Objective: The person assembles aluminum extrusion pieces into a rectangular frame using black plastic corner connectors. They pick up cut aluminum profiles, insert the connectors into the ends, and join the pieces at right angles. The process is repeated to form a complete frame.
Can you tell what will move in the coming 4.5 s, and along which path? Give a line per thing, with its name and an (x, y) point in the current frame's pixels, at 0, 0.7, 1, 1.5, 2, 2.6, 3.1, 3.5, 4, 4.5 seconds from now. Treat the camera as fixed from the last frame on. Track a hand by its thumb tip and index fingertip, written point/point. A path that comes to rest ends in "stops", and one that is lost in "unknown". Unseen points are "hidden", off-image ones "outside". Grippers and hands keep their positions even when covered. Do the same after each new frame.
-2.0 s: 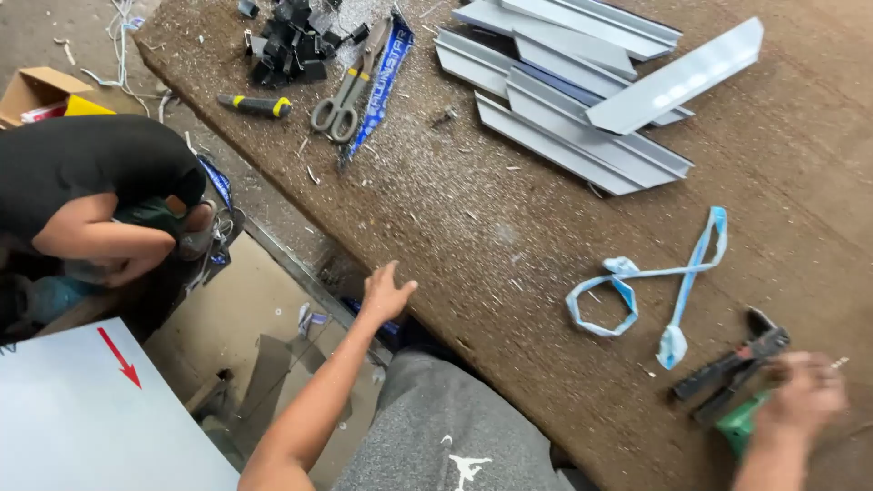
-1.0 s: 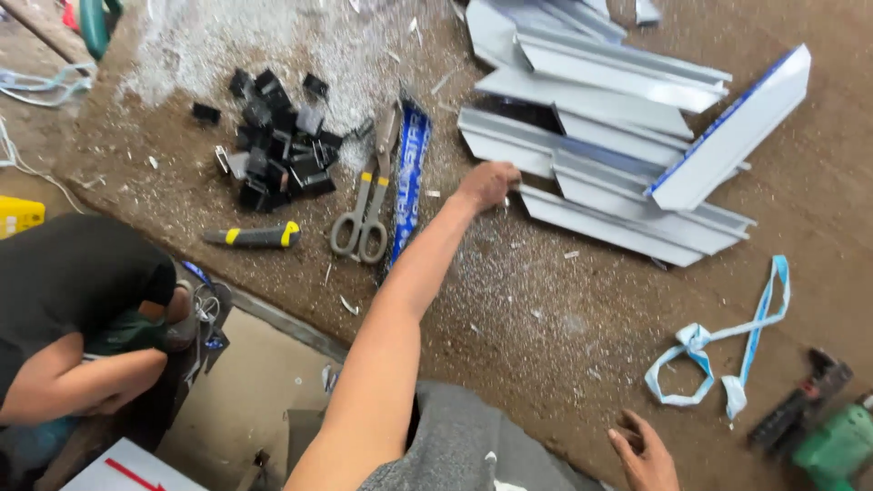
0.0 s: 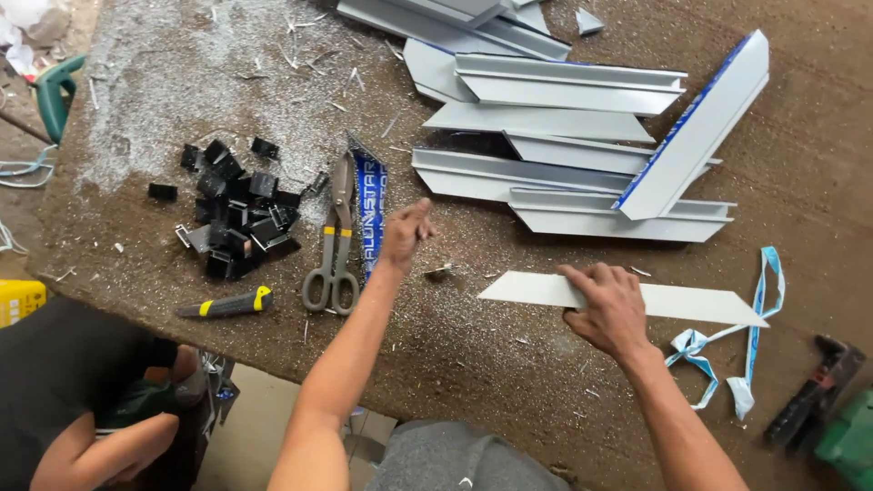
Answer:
mitered aluminum profile: (621, 297) (581, 269) (573, 273) (573, 273) (573, 273) (619, 269) (640, 257) stops
aluminum profile with blue film edge: (693, 127) (693, 127) (693, 127) (693, 127) (703, 129) (654, 364) (529, 387) (526, 384) (536, 402) (537, 392)
mitered aluminum profile: (505, 177) (510, 177) (513, 163) (512, 84) (487, 81) stops
mitered aluminum profile: (597, 154) (597, 154) (596, 157) (602, 120) (617, 126) stops
mitered aluminum profile: (539, 123) (539, 123) (538, 124) (519, 45) (513, 31) stops
mitered aluminum profile: (569, 83) (569, 83) (564, 86) (572, 16) (550, 3) stops
left hand: (425, 201)/(430, 224) (495, 227)/(517, 171) (486, 182)/(501, 148) (484, 105)/(495, 70) (569, 245)/(585, 211) (539, 289)/(537, 265) (445, 379)/(441, 361) outside/(416, 488) outside outside
right hand: (571, 313)/(564, 271) (590, 308)/(620, 271) (645, 241)/(683, 218) (668, 237)/(700, 217) (651, 188)/(710, 182) (631, 458)/(686, 418) (591, 442)/(631, 393) (576, 446)/(590, 401) (594, 422)/(618, 394) (603, 376)/(621, 352)

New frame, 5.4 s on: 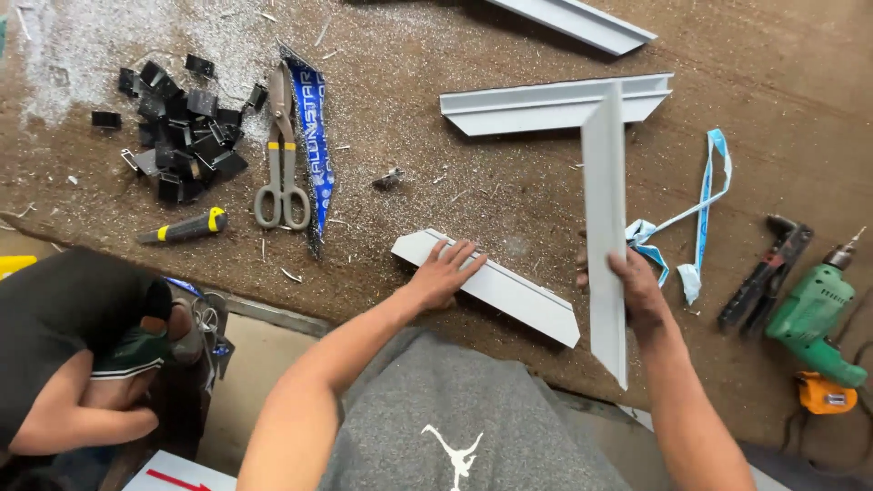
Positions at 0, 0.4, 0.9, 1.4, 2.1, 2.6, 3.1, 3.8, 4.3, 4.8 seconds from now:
mitered aluminum profile: (604, 235) (643, 280) (608, 255) (584, 233) (554, 239) (545, 231) (524, 280) (552, 320) (560, 316) (556, 307)
aluminum profile with blue film edge: (487, 288) (443, 161) (432, 9) (433, 30) stops
black plastic corner connector: hidden hidden hidden hidden hidden (359, 182) (429, 182) (434, 243) (443, 254) (455, 230)
left hand: (448, 302)/(485, 259) (408, 198)/(400, 149) (445, 88)/(408, 46) (284, 244)/(276, 230) (230, 168)/(206, 155) (380, 193)/(365, 180) (433, 186)/(426, 158) (422, 240)/(431, 203) (444, 261)/(441, 199) (449, 236)/(450, 202)
right hand: (607, 254)/(591, 245) (613, 297)/(623, 295) (597, 265)/(597, 261) (573, 230)/(573, 234) (520, 238)/(540, 235) (515, 236)/(539, 228) (528, 296)/(528, 267) (560, 342)/(548, 314) (569, 338)/(563, 306) (564, 328)/(560, 294)

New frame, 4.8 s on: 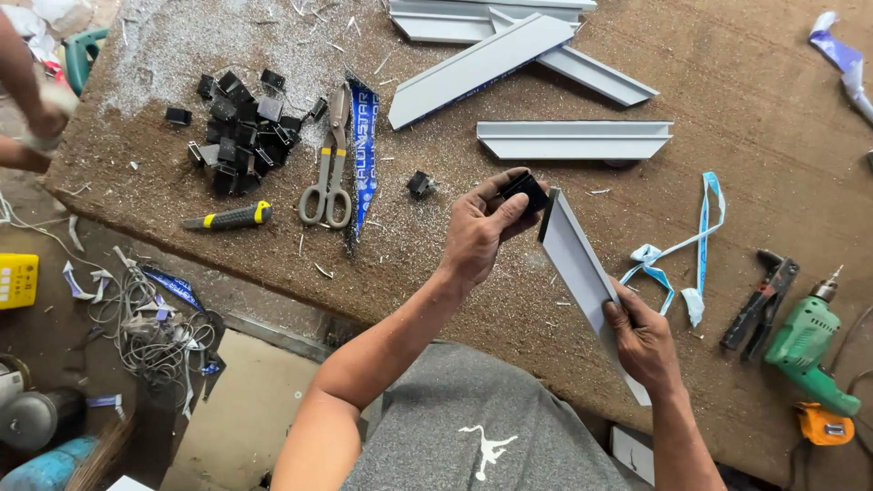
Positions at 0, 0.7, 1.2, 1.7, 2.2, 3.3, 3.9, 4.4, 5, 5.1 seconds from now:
mitered aluminum profile: (592, 292) (584, 294) (579, 292) (577, 288) (577, 291) (572, 300) (580, 314) (585, 348) (601, 357) (606, 362)
black plastic corner connector: (525, 195) (510, 199) (504, 201) (499, 188) (501, 192) (493, 202) (491, 211) (524, 255) (534, 282) (536, 280)
left hand: (522, 197)/(521, 173) (504, 191)/(505, 173) (502, 196)/(498, 179) (494, 190)/(486, 177) (499, 193)/(488, 179) (493, 202)/(482, 194) (494, 211)/(487, 199) (521, 270)/(525, 221) (522, 295)/(535, 249) (514, 295)/(535, 243)
right hand: (606, 301)/(601, 271) (596, 302)/(589, 275) (592, 297)/(586, 268) (592, 294)/(587, 264) (590, 299)/(586, 270) (584, 303)/(579, 275) (585, 311)/(576, 275) (578, 331)/(583, 265) (570, 336)/(563, 273) (569, 332)/(564, 268)

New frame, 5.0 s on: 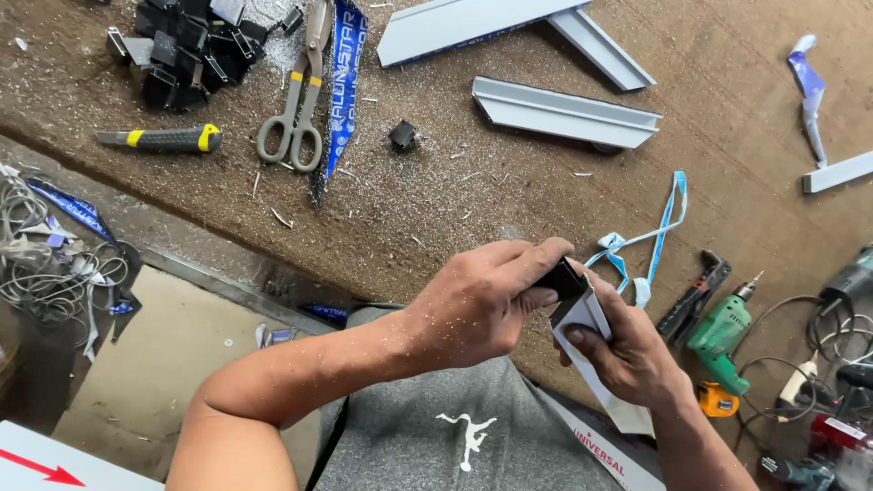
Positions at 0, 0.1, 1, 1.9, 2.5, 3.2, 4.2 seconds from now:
mitered aluminum profile: (600, 357) (600, 361) (609, 351) (618, 363) (624, 356) (629, 364) (583, 299)
aluminum profile with blue film edge: (480, 19) (480, 19) (480, 19) (480, 19) (480, 19) (480, 19) outside
black plastic corner connector: (561, 281) (558, 277) (560, 250) (581, 247) (609, 294) (589, 285) (562, 236)
left hand: (543, 292)/(570, 246) (529, 289)/(565, 238) (561, 277)/(577, 203) (581, 272)/(589, 223) (609, 334)/(617, 287) (587, 313)/(582, 287) (445, 38)/(442, 6)
right hand: (571, 334)/(570, 266) (565, 327)/(568, 261) (569, 288)/(549, 242) (586, 286)/(561, 237) (609, 308)/(585, 306) (596, 319)/(568, 309) (564, 247)/(560, 257)

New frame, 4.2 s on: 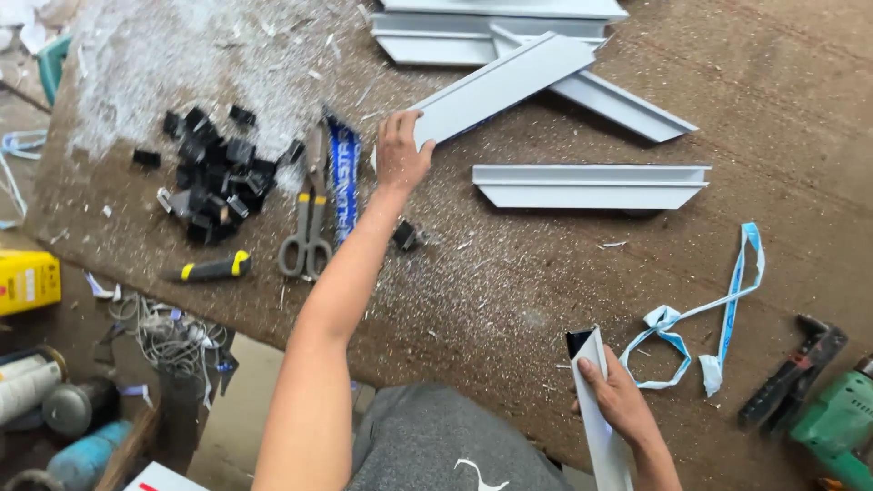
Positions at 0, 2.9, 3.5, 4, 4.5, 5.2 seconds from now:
mitered aluminum profile: (604, 423) hidden (620, 446) outside outside outside
aluminum profile with blue film edge: (491, 93) (423, 122) stops
mitered aluminum profile: (591, 187) (591, 187) (591, 187) (630, 103) (824, 233) (824, 233)
black plastic corner connector: (578, 342) hidden (619, 349) (673, 454) (796, 426) (745, 426)
long mitered aluminum profile: hidden outside (525, 208) (551, 153) (563, 309) (526, 302)
long mitered aluminum profile: hidden outside (539, 201) (574, 152) (591, 298) (581, 306)
left hand: (432, 142)/(422, 116) outside (593, 230)/(589, 210) (599, 154)/(590, 130) (578, 311)/(601, 282) (531, 307)/(550, 287)

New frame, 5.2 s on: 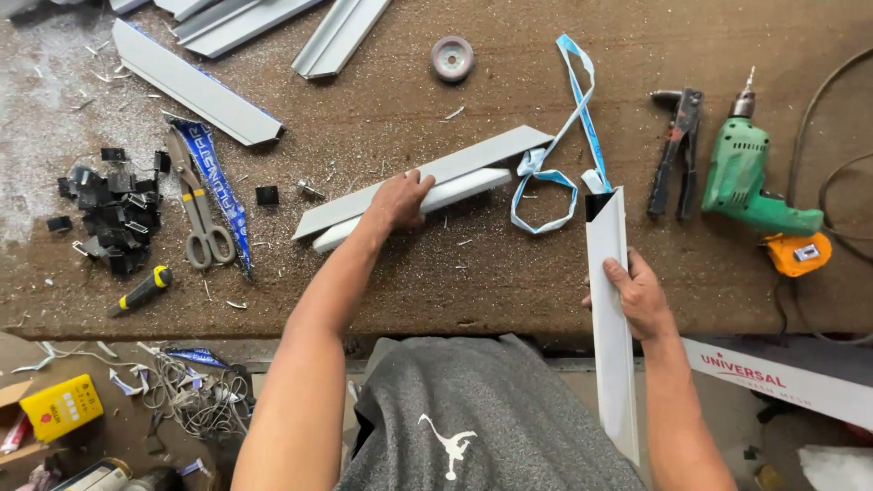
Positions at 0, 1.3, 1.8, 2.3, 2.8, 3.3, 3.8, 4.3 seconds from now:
mitered aluminum profile: (612, 322) (610, 254) (615, 250) (647, 242) (630, 256) (625, 273) (620, 284) (612, 294)
black plastic corner connector: (597, 205) (548, 134) (549, 129) hidden hidden hidden hidden hidden
long mitered aluminum profile: (412, 209) (409, 197) (402, 199) (437, 199) (404, 264) (400, 288) (396, 302) (398, 312)
left hand: (420, 212)/(425, 185) (438, 183)/(425, 194) (443, 189)/(429, 181) (464, 197)/(489, 124) (495, 209)/(527, 134) (504, 216)/(536, 140) (494, 214)/(517, 154) (489, 222)/(505, 165)
right hand: (605, 260)/(604, 258) (587, 203)/(588, 140) (574, 207)/(580, 126) (582, 162)/(592, 65) (550, 220)/(538, 115) (539, 242)/(523, 143) (502, 245)/(521, 155) (492, 250)/(512, 171)

